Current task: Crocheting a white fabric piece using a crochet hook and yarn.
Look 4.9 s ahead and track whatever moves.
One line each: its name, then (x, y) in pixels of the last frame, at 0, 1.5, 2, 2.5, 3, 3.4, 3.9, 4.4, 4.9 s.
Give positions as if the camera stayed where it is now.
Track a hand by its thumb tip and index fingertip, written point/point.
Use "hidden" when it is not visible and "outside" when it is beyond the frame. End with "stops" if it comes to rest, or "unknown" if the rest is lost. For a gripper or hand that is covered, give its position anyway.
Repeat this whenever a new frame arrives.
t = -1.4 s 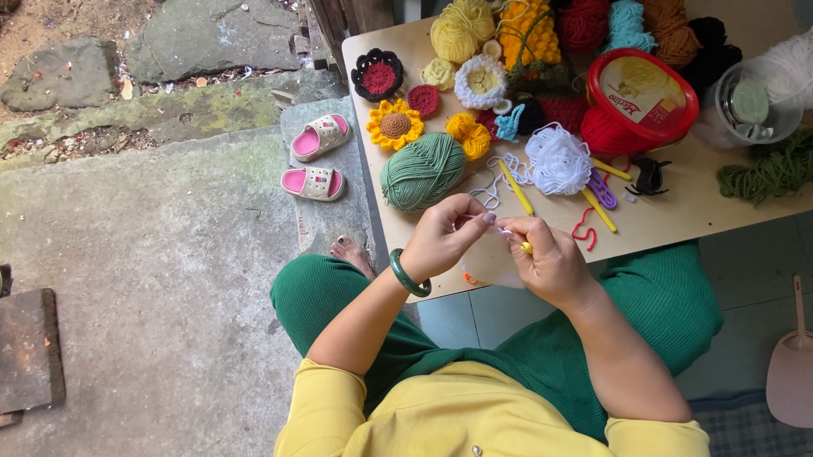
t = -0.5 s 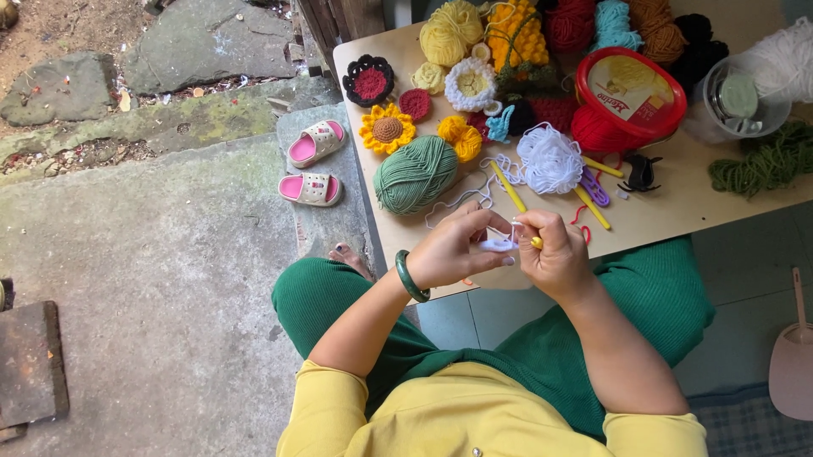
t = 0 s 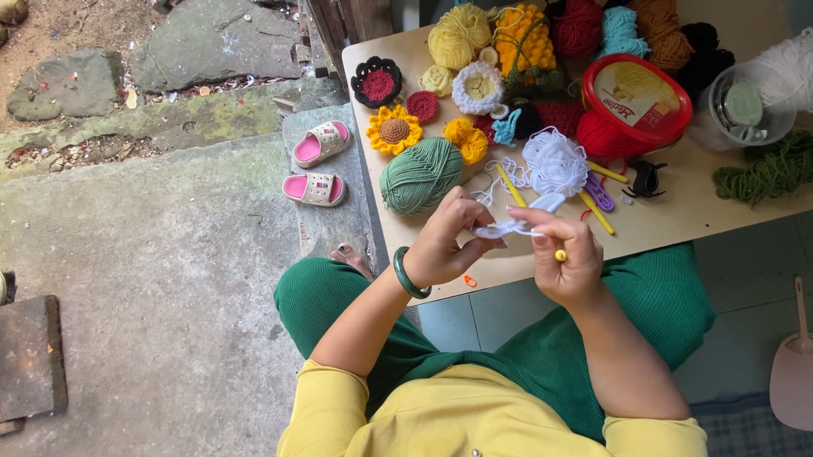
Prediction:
white crocheted fabric piece: (518, 218) (529, 211) (515, 221) (519, 219) (517, 219) (516, 224) (527, 236) stops
yellow crochet hook: (558, 254) (524, 271) (549, 254) (561, 250) (538, 249) (540, 248) (548, 248) stops
left hand: (497, 238)/(490, 220) (490, 227)/(483, 225) (497, 229)/(488, 225) (498, 227)/(490, 222) (500, 227)/(498, 228) (502, 233)/(500, 229) (498, 266)/(507, 247) (491, 253)/(499, 250) (490, 244)/(493, 238)
right hand: (536, 236)/(535, 235) (502, 256)/(501, 256) (528, 237)/(524, 232) (538, 235)/(534, 231) (492, 251)/(521, 225) (496, 244)/(518, 213) (526, 244)/(516, 231) (529, 258)/(522, 238) (526, 250)/(524, 231)

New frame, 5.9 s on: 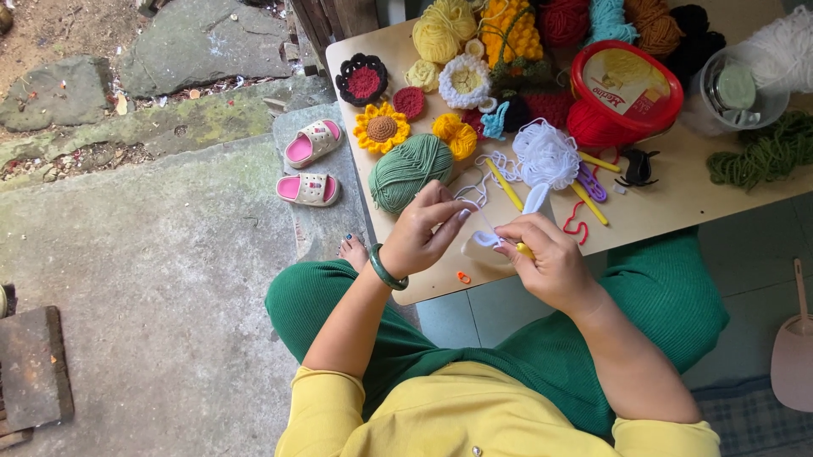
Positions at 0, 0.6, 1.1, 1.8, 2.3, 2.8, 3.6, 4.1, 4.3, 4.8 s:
white crocheted fabric piece: (508, 228) (504, 232) (494, 237) stops
yellow crochet hook: (523, 250) (531, 243) (535, 220) (535, 216) (547, 212) (526, 227) (537, 215) (515, 218) (496, 226) (501, 224)
left hand: (464, 213)/(475, 206) (446, 204)/(460, 191) (455, 204)/(475, 175) (450, 192)/(467, 171) (488, 220)/(491, 220) (487, 214)/(492, 206) (491, 210)/(493, 210) (464, 190)/(471, 195) (465, 190)/(471, 193) (473, 193)/(478, 193)
right hand: (501, 242)/(496, 233) (507, 241)/(501, 225) (505, 209)/(502, 192) (502, 223)/(499, 229) (511, 217)/(508, 220) (497, 225)/(498, 228) (496, 212)/(498, 208) (518, 217)/(510, 199) (499, 224)/(491, 188) (499, 228)/(488, 197)

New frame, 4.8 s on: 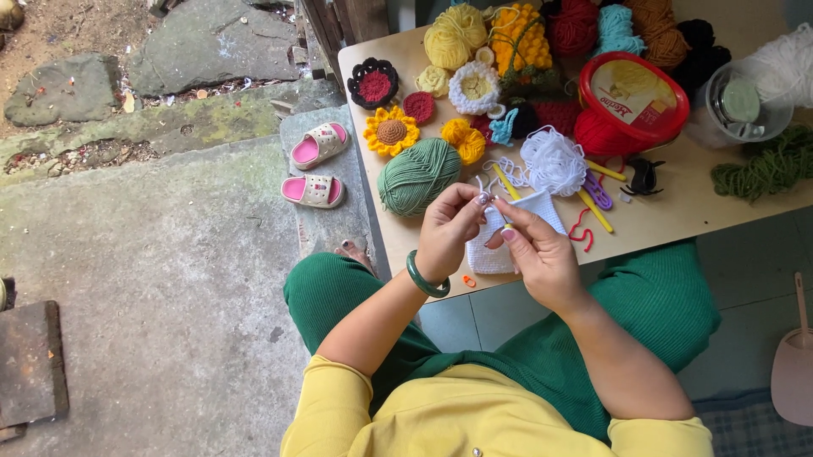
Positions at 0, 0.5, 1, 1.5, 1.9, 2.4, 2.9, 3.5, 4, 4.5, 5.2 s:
yellow crochet hook: (509, 230) (524, 251) (529, 251) (528, 245) (524, 241) (522, 238) (523, 241) (545, 233) (562, 226) (539, 237) (528, 237)
left hand: (482, 198)/(487, 199) (498, 207)/(501, 200) (497, 206)/(485, 197) (504, 213)/(509, 204) (507, 211)/(510, 206) (496, 211)/(497, 214) (496, 221)/(497, 223) (513, 226)/(513, 216) (504, 240)/(504, 234) (501, 245)/(505, 203) (502, 219)/(507, 198)
right hand: (508, 233)/(497, 203) (521, 233)/(509, 216) (530, 238)/(518, 215) (527, 240)/(515, 210) (521, 240)/(513, 211) (521, 244)/(511, 211) (523, 248)/(511, 213) (546, 235)/(531, 201) (566, 228)/(553, 199) (539, 240)/(527, 213) (528, 242)/(514, 215)

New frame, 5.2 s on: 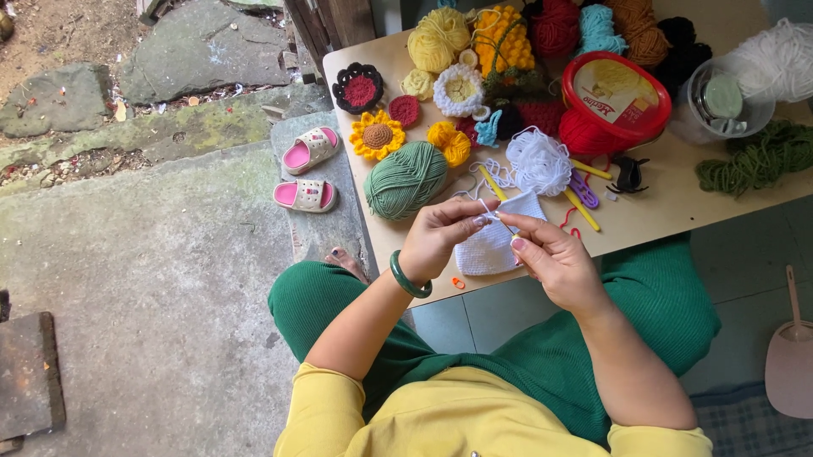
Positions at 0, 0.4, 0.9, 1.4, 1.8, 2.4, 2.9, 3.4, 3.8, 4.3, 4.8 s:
left hand: (489, 220)/(493, 198) (492, 235)/(485, 182) (494, 242)/(466, 164) (485, 243)/(483, 214) (486, 234)/(482, 200) (485, 232)/(488, 225) (483, 225)/(490, 221) (481, 221)/(485, 217) (485, 220)/(490, 215) stops

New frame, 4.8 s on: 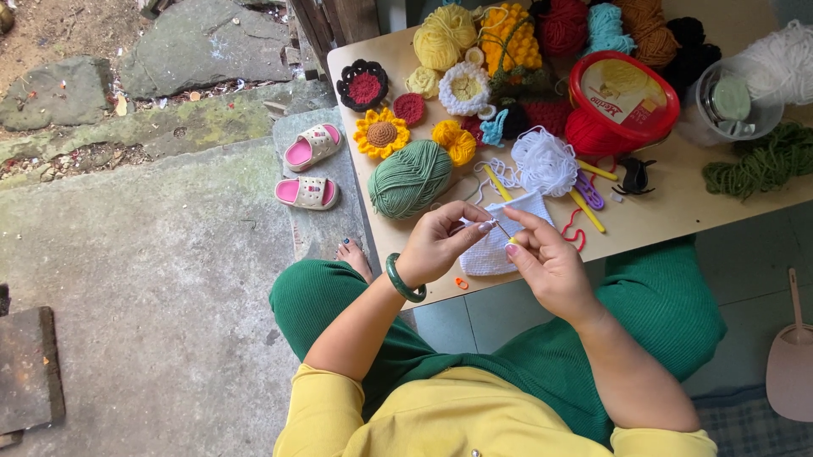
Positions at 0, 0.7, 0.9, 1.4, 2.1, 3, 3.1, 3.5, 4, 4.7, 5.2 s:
white crocheted fabric piece: (498, 239) (498, 239) (487, 246) (523, 214) (530, 194) (526, 201) (527, 200) (530, 203) (531, 206) stops
yellow crochet hook: (513, 241) (522, 221) (508, 222) (532, 246) (541, 237) (514, 246) stops
left hand: (490, 225)/(493, 221) (450, 195)/(453, 193) (448, 200)/(452, 198) (458, 214)/(459, 207) (492, 226)/(497, 221) (488, 223)/(492, 220) (489, 224)/(492, 221) (489, 228)/(494, 225) (491, 231)/(496, 230) (501, 231)/(494, 207) (493, 230)/(498, 222)
right hand: (511, 247)/(505, 209) (496, 235)/(500, 198) (490, 233)/(490, 207) (511, 236)/(513, 238) (525, 231)/(527, 203) (514, 251)/(501, 219) (514, 252)/(501, 221) (513, 250)/(500, 225) (515, 251)/(504, 227) (518, 250)/(510, 225) (514, 256)/(515, 226)

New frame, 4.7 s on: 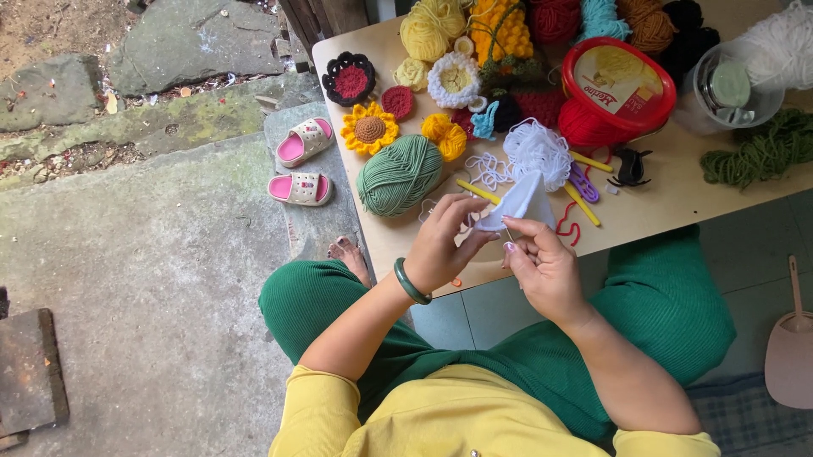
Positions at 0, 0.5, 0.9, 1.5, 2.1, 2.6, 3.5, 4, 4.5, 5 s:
yellow crochet hook: (513, 244) (510, 249) (508, 245) (506, 249) (512, 254) (514, 253) (514, 256) (513, 258) (512, 264) (511, 271)
left hand: (494, 229)/(486, 205) (486, 228)/(491, 220) (489, 229)/(493, 209) (487, 232)/(493, 215) (487, 235)/(496, 221) (486, 236)/(498, 222) (485, 239)/(500, 225) (487, 240)/(498, 225) (485, 240)/(492, 229) (482, 242)/(489, 238)
right hand: (512, 247)/(503, 222) (508, 253)/(509, 223) (507, 250)/(510, 220) (502, 255)/(507, 225) (503, 256)/(510, 228) (502, 253)/(499, 233) (501, 258)/(500, 237) (501, 256)/(498, 239) (498, 261)/(497, 245) (499, 266)/(494, 250)

